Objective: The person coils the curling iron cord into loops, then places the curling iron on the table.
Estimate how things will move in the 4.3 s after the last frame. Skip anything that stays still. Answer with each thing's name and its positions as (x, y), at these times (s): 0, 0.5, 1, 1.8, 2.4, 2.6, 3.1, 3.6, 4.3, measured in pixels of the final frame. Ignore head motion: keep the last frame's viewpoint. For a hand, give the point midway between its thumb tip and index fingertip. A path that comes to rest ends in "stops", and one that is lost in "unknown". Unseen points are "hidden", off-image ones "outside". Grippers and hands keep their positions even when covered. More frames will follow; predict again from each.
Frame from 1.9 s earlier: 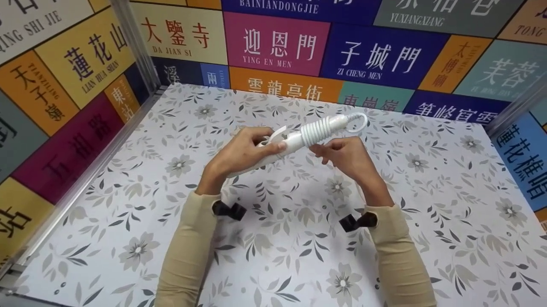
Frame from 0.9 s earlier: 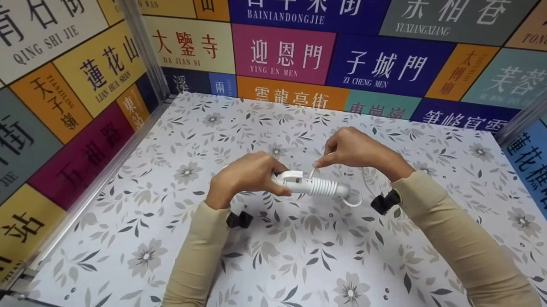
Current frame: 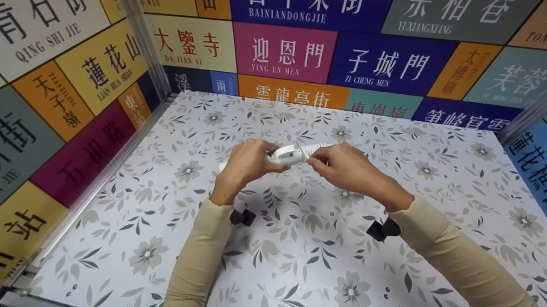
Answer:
white curling iron with cord: (293, 155) (290, 145) (288, 145) (290, 144) (298, 158) (301, 167) (306, 180) (304, 174) (295, 156)
left hand: (292, 159) (286, 148) (285, 148) (286, 149) (294, 163) (295, 169) (300, 182) (296, 179) (295, 163)
right hand: (315, 160) (311, 167) (309, 172) (313, 170) (327, 155) (325, 149) (325, 143) (321, 142) (318, 158)

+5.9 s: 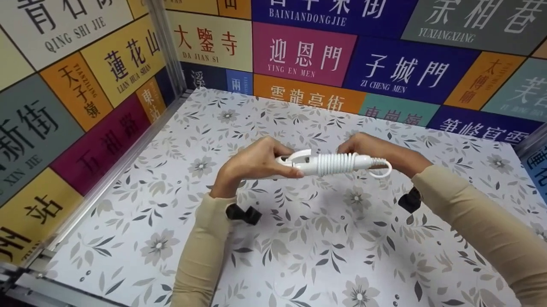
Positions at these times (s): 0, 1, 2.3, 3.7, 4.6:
right hand: (342, 164) (330, 158) (325, 164) (324, 180) unknown

